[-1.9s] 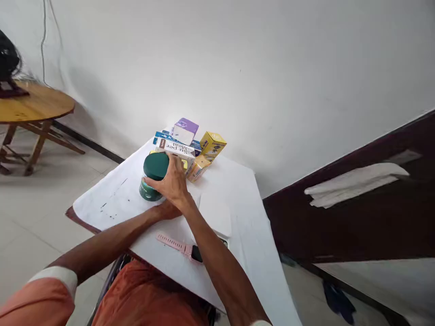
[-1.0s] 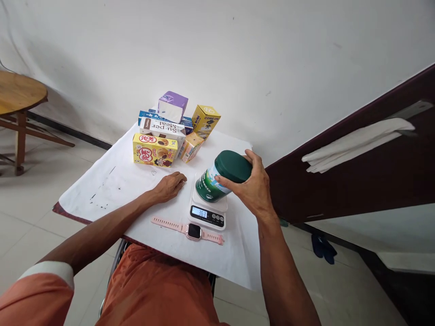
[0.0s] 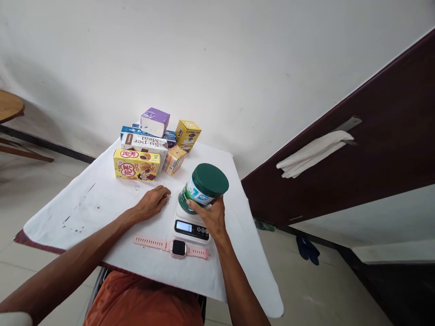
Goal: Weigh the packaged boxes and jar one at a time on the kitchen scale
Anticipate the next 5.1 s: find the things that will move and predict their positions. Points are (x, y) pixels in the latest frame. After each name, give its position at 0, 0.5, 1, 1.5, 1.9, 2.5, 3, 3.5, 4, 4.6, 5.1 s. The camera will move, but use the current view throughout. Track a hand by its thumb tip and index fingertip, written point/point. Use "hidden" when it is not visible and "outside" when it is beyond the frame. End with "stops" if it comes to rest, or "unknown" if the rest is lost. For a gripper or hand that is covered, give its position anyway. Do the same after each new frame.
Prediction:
green jar: (203, 188) (218, 157) (216, 146) stops
tall yellow box: (187, 135) (187, 135) (187, 135) (187, 135) (187, 134) (215, 147) (209, 190) (210, 191) (208, 189) (202, 146) (203, 140)
right hand: (187, 200)/(209, 179) (207, 160)/(224, 157) (206, 149)/(221, 148) (184, 136)/(201, 131) (182, 135)/(199, 131) (210, 151)/(228, 146) (208, 200)/(227, 185) (238, 207)/(254, 189) (197, 205)/(215, 191) (192, 152)/(207, 150) (189, 143)/(206, 145)

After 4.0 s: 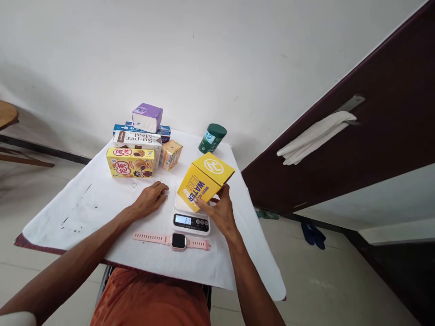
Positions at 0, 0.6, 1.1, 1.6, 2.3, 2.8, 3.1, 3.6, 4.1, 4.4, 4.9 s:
tall yellow box: (205, 181) (198, 139) (198, 133) stops
small orange box: (171, 155) (171, 155) (171, 155) (171, 155) (173, 156) (198, 178) (200, 185) (200, 184) (225, 168) (231, 158) (226, 147)
right hand: (194, 198)/(212, 183) (188, 146)/(204, 143) (185, 137)/(203, 138) unknown

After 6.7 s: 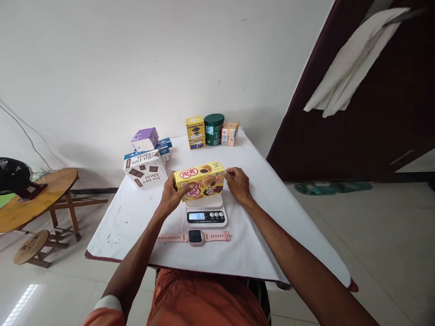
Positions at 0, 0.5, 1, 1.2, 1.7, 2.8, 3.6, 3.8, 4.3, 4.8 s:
yellow biscuit box with red logo: (200, 181) (199, 180) (216, 146) (226, 144) hidden (231, 139) stops
white Super Meal box: (145, 169) (145, 169) (145, 169) (145, 169) (145, 169) (149, 171) (201, 181) (200, 181) (201, 181) (193, 143)
left hand: (196, 187)/(185, 178) (189, 187)/(177, 165) (210, 149)/(201, 144) (222, 145)/(213, 139) unknown

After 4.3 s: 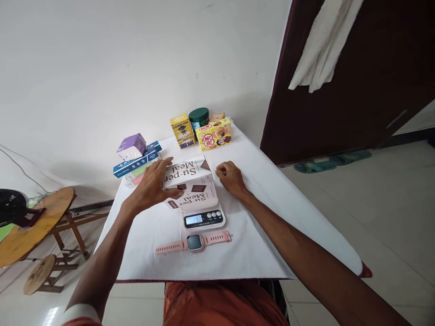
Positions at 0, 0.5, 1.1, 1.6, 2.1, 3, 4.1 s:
white Super Meal box: (190, 185) (179, 145) (187, 143) stops
purple tissue pack: (131, 148) (131, 148) (131, 148) (131, 148) (133, 147) (191, 188) (207, 131)
left hand: (180, 192)/(175, 161) (176, 146)/(166, 137) (186, 144)/(179, 131) (142, 166)/(128, 155) (141, 148)/(122, 144) (192, 207)/(171, 171) (210, 139)/(194, 119)

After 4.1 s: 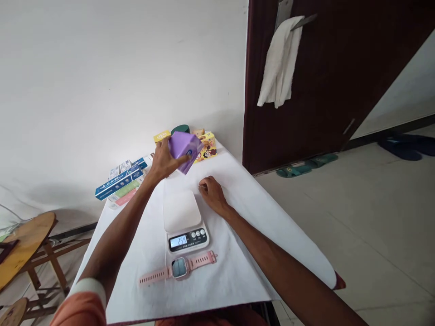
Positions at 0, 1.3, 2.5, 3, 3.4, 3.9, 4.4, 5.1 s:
purple tissue pack: (185, 150) (194, 132) stops
blue toothpaste box: (120, 183) (120, 183) (123, 180) (153, 202) (178, 211) (180, 210) (197, 162) (199, 168)
left hand: (188, 158)/(173, 139) (170, 174)/(160, 157) (123, 189)/(114, 182) (142, 214)/(139, 200) (167, 223)/(165, 206) (172, 222)/(172, 205) (193, 169)/(191, 160) (146, 179)/(142, 171)
right hand: (201, 187)/(199, 188) (200, 189)/(199, 189) (199, 190)/(198, 190) (200, 186)/(200, 188) (202, 180)/(202, 185) (202, 177)/(202, 183) (230, 166)/(224, 181) (198, 185)/(204, 196)

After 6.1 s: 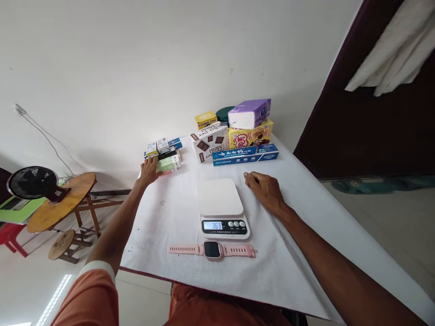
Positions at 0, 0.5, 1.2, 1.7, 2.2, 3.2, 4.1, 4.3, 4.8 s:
light green toothpaste box: (166, 163) (196, 170) (222, 193) (246, 147) stops
pink toothpaste box: (164, 170) (164, 170) (164, 170) (164, 170) (164, 170) (168, 173) (217, 194) (220, 193) (247, 136)
left hand: (163, 173)/(161, 163) (190, 184)/(185, 170) (212, 205)/(211, 182) (230, 159)/(231, 144) (215, 157)/(210, 142) (165, 181)/(160, 175) (208, 202)/(204, 177) (211, 201)/(209, 186) (235, 145)/(232, 133)
right hand: (244, 173)/(250, 187) (249, 170)/(252, 184) (252, 166)/(253, 183) (265, 161)/(260, 176) unknown

